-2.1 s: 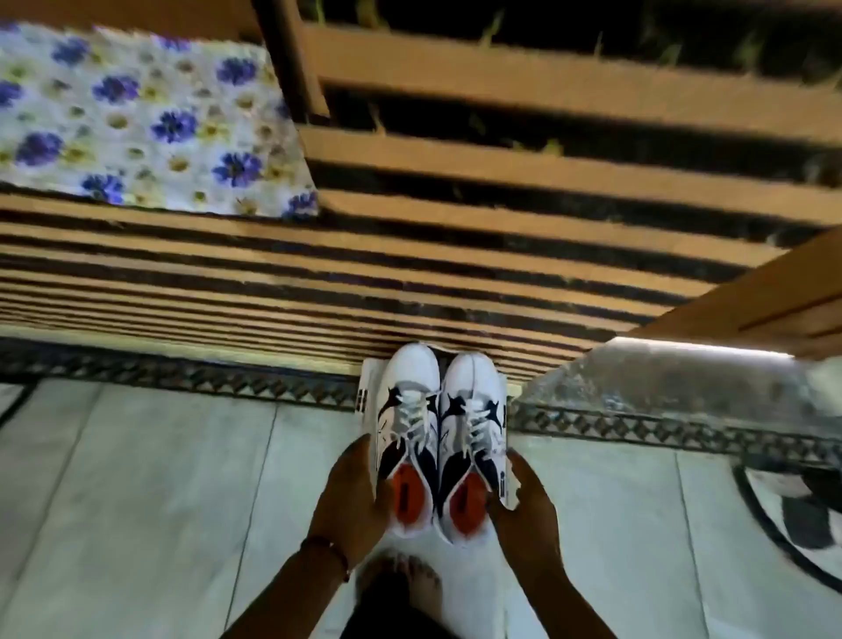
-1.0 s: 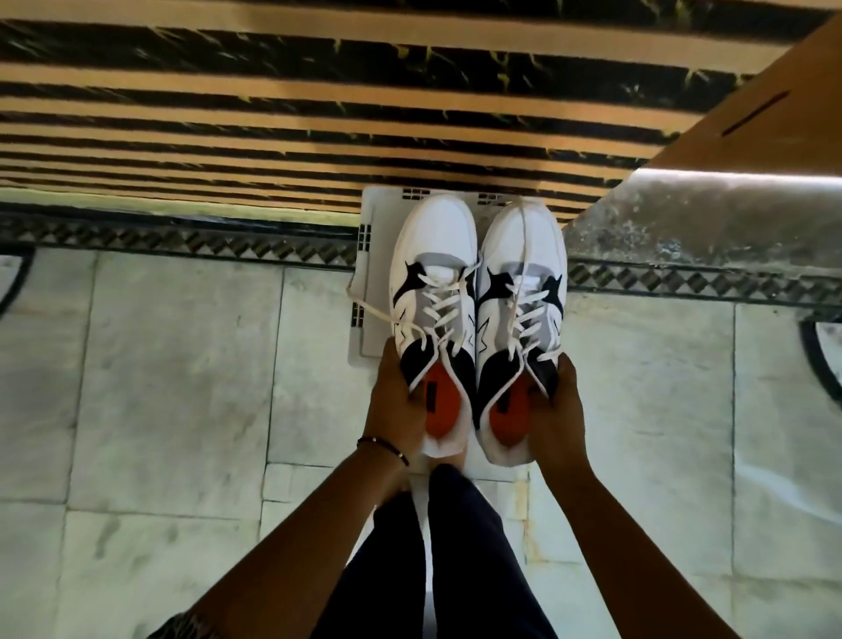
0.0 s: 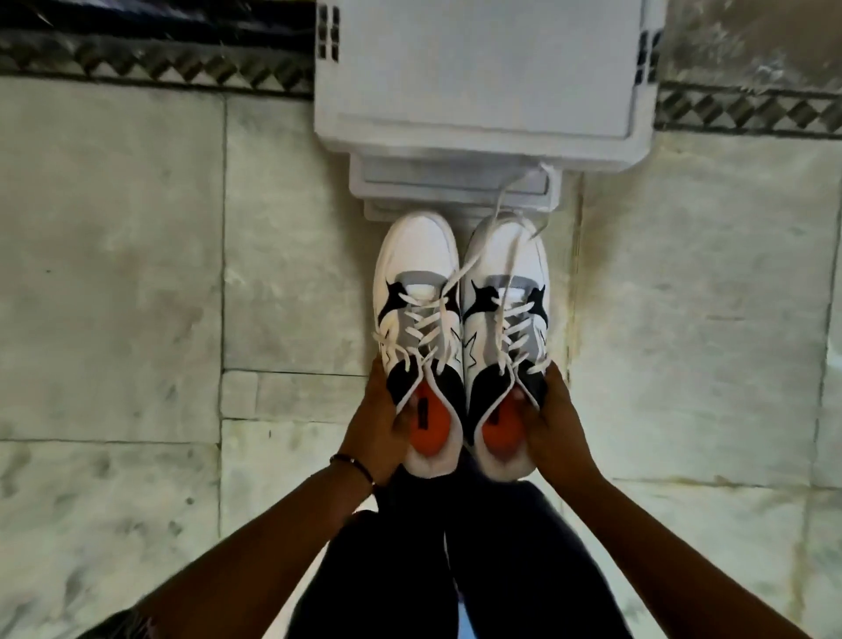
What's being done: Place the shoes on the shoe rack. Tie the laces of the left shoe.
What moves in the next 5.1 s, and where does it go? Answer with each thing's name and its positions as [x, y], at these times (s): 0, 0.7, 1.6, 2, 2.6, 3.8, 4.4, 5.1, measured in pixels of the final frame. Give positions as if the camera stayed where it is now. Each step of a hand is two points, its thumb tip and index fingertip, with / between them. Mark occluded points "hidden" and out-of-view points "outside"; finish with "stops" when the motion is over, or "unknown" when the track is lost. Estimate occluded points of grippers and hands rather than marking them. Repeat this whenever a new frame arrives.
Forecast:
white and black sneaker: [420, 343] [419, 307] [413, 334] [410, 353] [408, 358] [406, 383] [405, 392] [411, 383]
white and black sneaker: [505, 347] [479, 310] [472, 337] [470, 348] stops
left hand: [417, 390]/[399, 341] [416, 337]/[414, 302] [404, 370]/[401, 330] [402, 369]/[389, 344] [404, 340]/[408, 355] [413, 350]/[424, 348] [409, 351]/[418, 356] [425, 347]/[424, 339]
right hand: [510, 382]/[518, 354] [485, 327]/[487, 312] [488, 372]/[488, 346] [488, 353]/[510, 323] [406, 346]/[413, 355] [421, 337]/[414, 338] [424, 343]/[414, 345] [425, 348]/[415, 347]

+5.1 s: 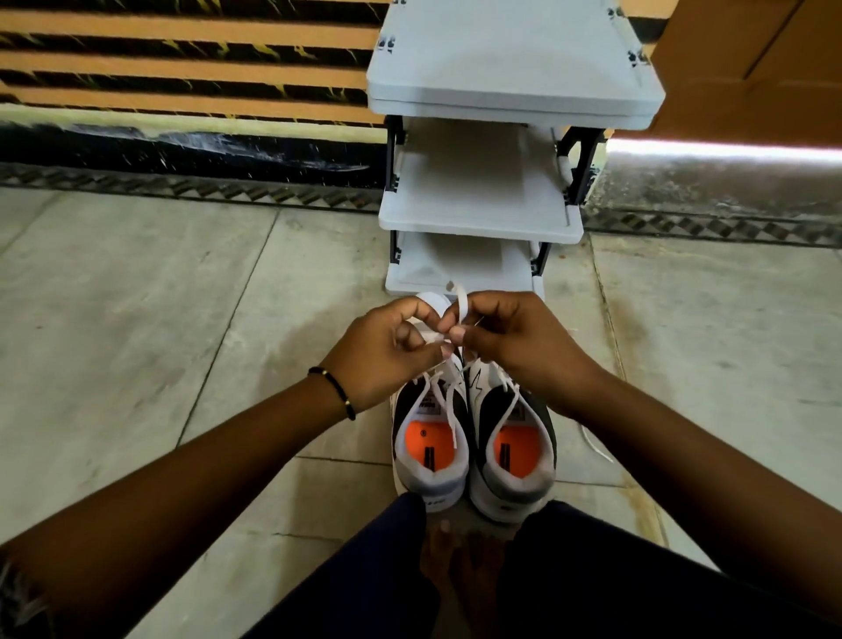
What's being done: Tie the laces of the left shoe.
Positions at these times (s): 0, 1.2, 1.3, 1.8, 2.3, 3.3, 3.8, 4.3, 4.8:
white and black sneaker: [429, 399] [421, 409] [421, 409] [421, 411] [422, 410] [421, 412] stops
left hand: [449, 345]/[447, 333] [357, 389]/[360, 358] [381, 372]/[400, 344] [404, 379]/[416, 371] [355, 383]/[361, 389] [372, 361]/[386, 386] [392, 362]/[415, 357] [424, 381]/[417, 364] [417, 369]/[409, 375]
right hand: [449, 331]/[437, 329] [460, 369]/[463, 317] [434, 380]/[439, 361] [437, 374]/[428, 376] [460, 388]/[447, 387] [444, 372]/[445, 399] [437, 370]/[415, 353] [420, 382]/[420, 371] [420, 393]/[412, 375]

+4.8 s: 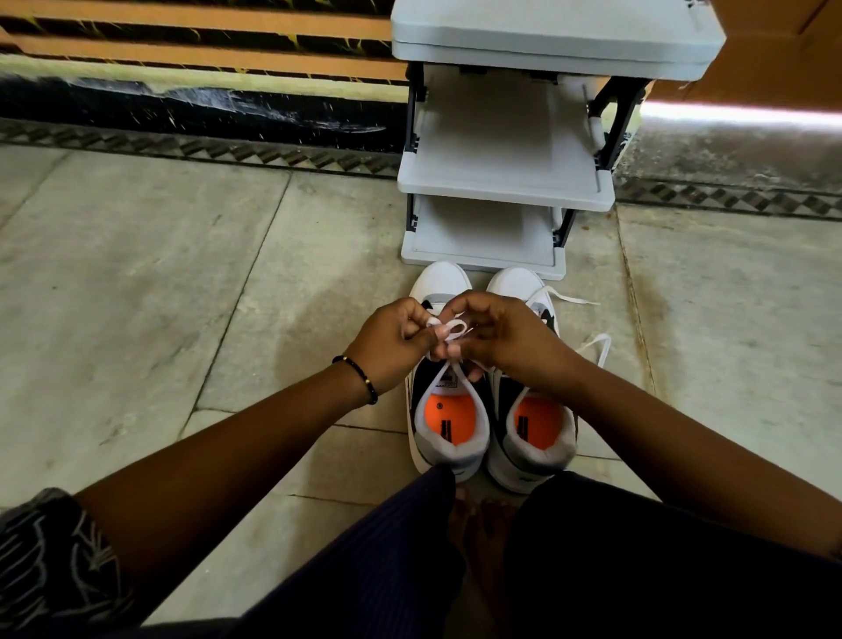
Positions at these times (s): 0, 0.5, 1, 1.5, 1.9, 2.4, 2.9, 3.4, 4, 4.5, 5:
left hand: [446, 323]/[438, 329] [443, 323]/[439, 328] [436, 316]/[444, 318] [442, 333]/[450, 314] [434, 315]/[441, 322] [432, 334]/[440, 319] [420, 320]/[427, 321] [388, 333]/[393, 334] [390, 336]/[394, 333] [497, 443]/[500, 351] [500, 406]/[505, 343]
right hand: [448, 347]/[441, 328] [458, 328]/[445, 316] [458, 329]/[447, 331] [448, 341]/[446, 337] [441, 340]/[460, 341] [448, 334]/[460, 329] [454, 330]/[444, 294] [488, 345]/[480, 323] [491, 358]/[494, 334] [540, 419]/[551, 370] [543, 398]/[554, 372]

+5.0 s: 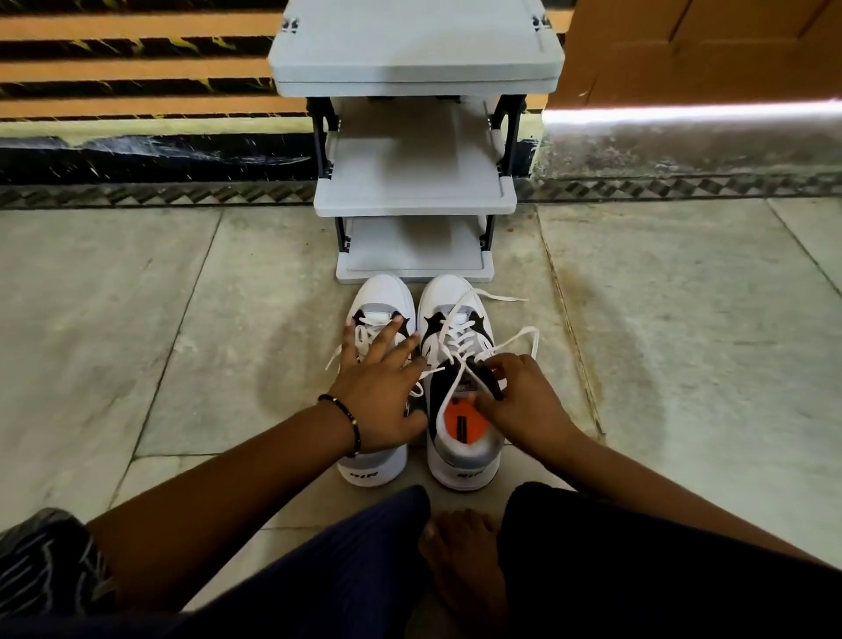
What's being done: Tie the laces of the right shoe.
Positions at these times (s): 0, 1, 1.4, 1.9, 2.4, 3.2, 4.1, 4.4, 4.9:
white and black sneaker: [458, 379] [461, 364] [463, 356] [458, 363] [459, 364] [457, 365] [458, 375] stops
left hand: [428, 407]/[432, 348] [485, 250]/[483, 259] [476, 265]/[484, 268] [480, 269]/[464, 277] [451, 265]/[471, 276] [375, 252]/[384, 259] [406, 331]/[403, 310] [433, 361]/[437, 355] [407, 355]/[423, 358]
right hand: [469, 394]/[480, 368] [446, 275]/[457, 292] [460, 232]/[477, 264] [465, 256]/[459, 259] [458, 260]/[449, 256] [517, 257]/[505, 260] [525, 324]/[531, 312] [477, 368]/[482, 365] [497, 363]/[495, 369]

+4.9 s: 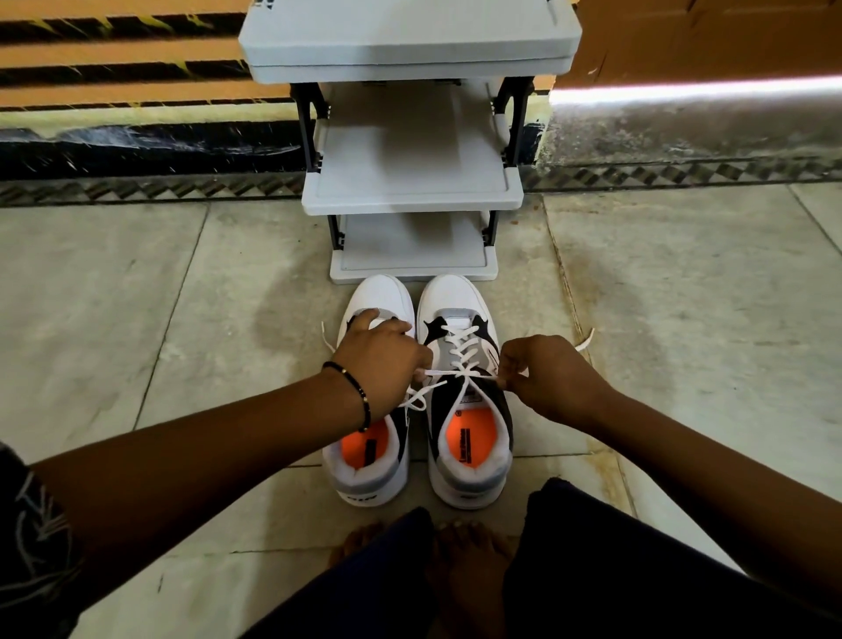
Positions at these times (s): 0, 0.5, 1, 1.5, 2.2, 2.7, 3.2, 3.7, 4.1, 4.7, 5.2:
left hand: [405, 367]/[423, 369] [392, 357]/[419, 361] [433, 306]/[442, 338] [445, 340]/[473, 326] [470, 352]/[471, 348] [459, 342]/[459, 349] [464, 351]/[455, 333] [461, 350]/[456, 326] [459, 358]/[457, 332] [455, 346]/[462, 347] [419, 334]/[415, 337]
right hand: [503, 374]/[501, 381] [494, 379]/[499, 383] [484, 338]/[482, 348] [479, 347]/[462, 332] [467, 346]/[461, 343] [460, 350]/[461, 353] [463, 353]/[459, 352] [472, 347]/[453, 344] [456, 357]/[471, 351] [465, 351]/[469, 346] [495, 344]/[490, 334]

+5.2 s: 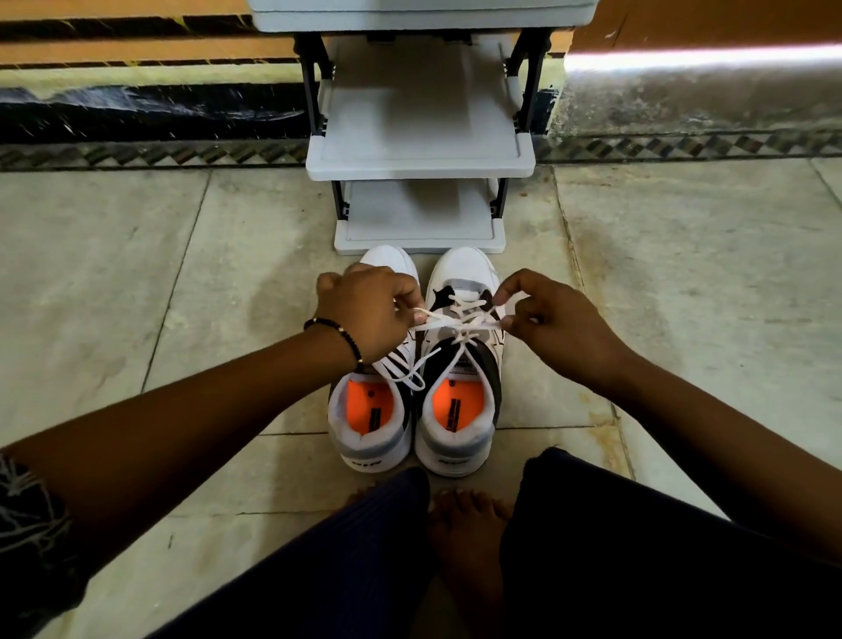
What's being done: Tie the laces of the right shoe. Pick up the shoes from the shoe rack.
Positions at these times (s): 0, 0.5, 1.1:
left hand: [426, 303]/[421, 306] [398, 324]/[391, 331] [367, 393]/[366, 373]
right hand: [503, 314]/[498, 304] [523, 341]/[526, 337] [471, 395]/[474, 389]

